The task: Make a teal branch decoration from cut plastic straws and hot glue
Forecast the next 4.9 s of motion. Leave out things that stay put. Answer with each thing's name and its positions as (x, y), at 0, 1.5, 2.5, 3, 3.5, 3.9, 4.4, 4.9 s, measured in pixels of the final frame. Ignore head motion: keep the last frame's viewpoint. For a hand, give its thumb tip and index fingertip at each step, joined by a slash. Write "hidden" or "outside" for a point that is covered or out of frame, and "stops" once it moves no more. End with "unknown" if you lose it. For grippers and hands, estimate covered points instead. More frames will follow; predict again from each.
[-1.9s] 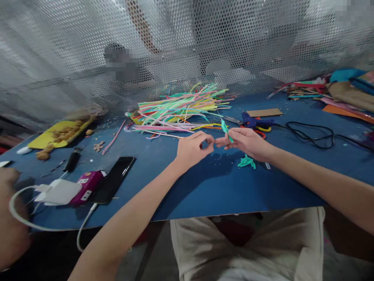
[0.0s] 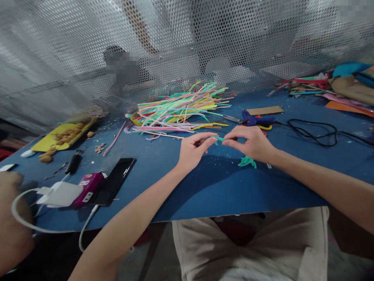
teal branch on thin wire stem: (219, 140) (216, 153) (214, 159) (215, 159) (215, 154) (225, 129) (221, 142) (221, 142)
left hand: (216, 139)/(216, 137) (211, 135)/(210, 136) (209, 135)/(213, 135) (217, 141)/(215, 138) (216, 140)/(216, 138) (217, 143)/(217, 143) (205, 129)/(210, 132) (208, 133)/(209, 144)
right hand: (224, 144)/(223, 144) (226, 157)/(217, 125) (226, 163)/(216, 129) (226, 163)/(215, 128) (227, 158)/(217, 125) (234, 132)/(231, 108) (230, 148)/(222, 119) (230, 148)/(221, 125)

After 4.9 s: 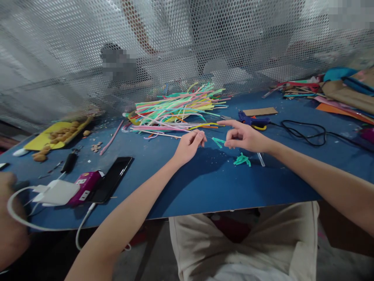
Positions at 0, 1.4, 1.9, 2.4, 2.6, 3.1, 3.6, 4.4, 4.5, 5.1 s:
teal branch on thin wire stem: (217, 141) (210, 150) (209, 158) (209, 159) (209, 160) (209, 159) (209, 160) (209, 154) stops
blue hot glue gun: (247, 119) (248, 111) (231, 140) (230, 140) (230, 140) (230, 140) (230, 141) (244, 116) (244, 114) (242, 120)
left hand: (204, 133)/(205, 143) (202, 134)/(193, 144) (205, 144)/(194, 148) (205, 144)/(196, 151) (205, 145)/(197, 151) (205, 144)/(196, 151) (205, 144)/(196, 150) (205, 139)/(194, 146) (204, 138)/(193, 146) (199, 134)/(192, 146)
right hand: (226, 147)/(217, 125) (245, 120)/(245, 122) (233, 146)/(237, 154) (230, 146)/(238, 153) (230, 145)/(237, 153) (229, 148)/(238, 154) (229, 147)/(239, 154) (242, 123)/(244, 119) (248, 122)/(245, 115) (224, 163)/(224, 163)

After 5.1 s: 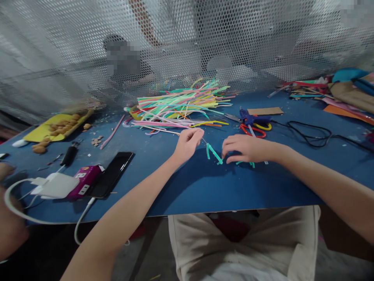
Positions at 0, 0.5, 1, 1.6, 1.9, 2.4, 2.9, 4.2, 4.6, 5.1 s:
short teal straw piece: (220, 162) (219, 161) (224, 133) (227, 135) (226, 134) (228, 143) (224, 149) (219, 150) (219, 150) (219, 146)
left hand: (203, 132)/(195, 144) (206, 134)/(196, 147) (203, 131)/(198, 146) (206, 132)/(201, 147) (207, 133)/(202, 147) (211, 137)/(202, 150) (211, 138)/(201, 150) (211, 138)/(203, 151) (211, 138)/(203, 151) (209, 135)/(203, 148)
right hand: (227, 162)/(227, 162) (222, 161)/(222, 162) (231, 134)/(222, 131) (223, 142)/(225, 140) (224, 142)/(226, 141) (227, 147)/(225, 143) (225, 148)/(225, 149) (222, 151)/(222, 152) (221, 151)/(221, 152) (221, 149)/(221, 148)

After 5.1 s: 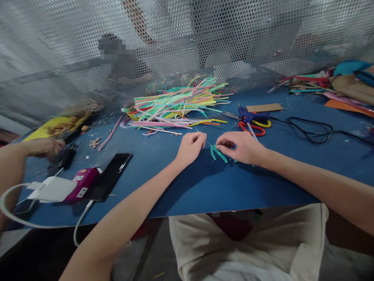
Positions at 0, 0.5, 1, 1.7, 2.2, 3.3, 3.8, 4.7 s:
teal branch on thin wire stem: (216, 151) (213, 140) (219, 130) (217, 137) (217, 137) (224, 126) stops
short teal straw piece: (216, 147) (217, 136) (223, 127) (225, 136) hidden hidden hidden hidden
left hand: (206, 135)/(201, 149) (199, 129)/(197, 144) (209, 137)/(205, 144) (209, 138)/(207, 135) (211, 140)/(209, 140) (216, 142)/(212, 141) (211, 139)/(215, 139) (215, 140)/(209, 144)
right hand: (219, 148)/(219, 147) (223, 141)/(223, 143) (228, 134)/(228, 136) (226, 142)/(223, 134) (223, 139)/(221, 139) (228, 128)/(229, 131) (228, 128)/(229, 132) (225, 129)/(227, 134)

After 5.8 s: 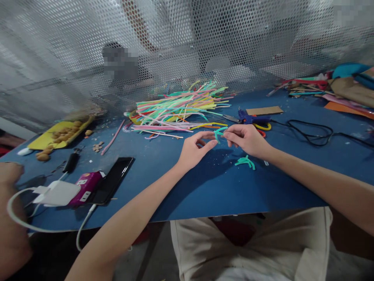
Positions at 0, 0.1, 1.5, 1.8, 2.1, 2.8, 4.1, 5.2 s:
teal branch on thin wire stem: (219, 133) (219, 133) (218, 134) (218, 134) (217, 134) (217, 137) (217, 136) (222, 125)
left hand: (217, 142)/(215, 136) (218, 142)/(215, 138) (217, 141)/(214, 142) (217, 140)/(214, 141) (216, 140)/(215, 140) (216, 140)/(214, 138) (213, 137)/(212, 138) (207, 131)/(205, 133)
right hand: (223, 136)/(224, 141) (222, 137)/(224, 141) (221, 138)/(225, 144) (221, 139)/(225, 145) (221, 139)/(224, 145) (220, 140)/(224, 145) (224, 133)/(224, 135) (227, 129)/(229, 137)

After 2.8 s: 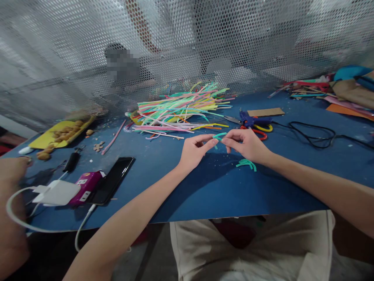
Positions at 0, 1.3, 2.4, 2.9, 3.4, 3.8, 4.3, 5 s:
teal branch on thin wire stem: (218, 138) (218, 137) (224, 126) (225, 124) (226, 123) (228, 121) (227, 120) (224, 123)
left hand: (218, 141)/(215, 139) (214, 138)/(213, 139) (208, 132)/(206, 134) (213, 137)/(213, 136) (226, 157)/(227, 160) (230, 167)/(226, 171) (222, 149)/(220, 149) (220, 147)/(221, 150)
right hand: (221, 141)/(225, 147) (226, 134)/(225, 136) (228, 130)/(230, 139) (230, 129)/(231, 136) (231, 128)/(232, 135) (233, 125)/(234, 131) (232, 124)/(233, 132) (229, 127)/(231, 135)

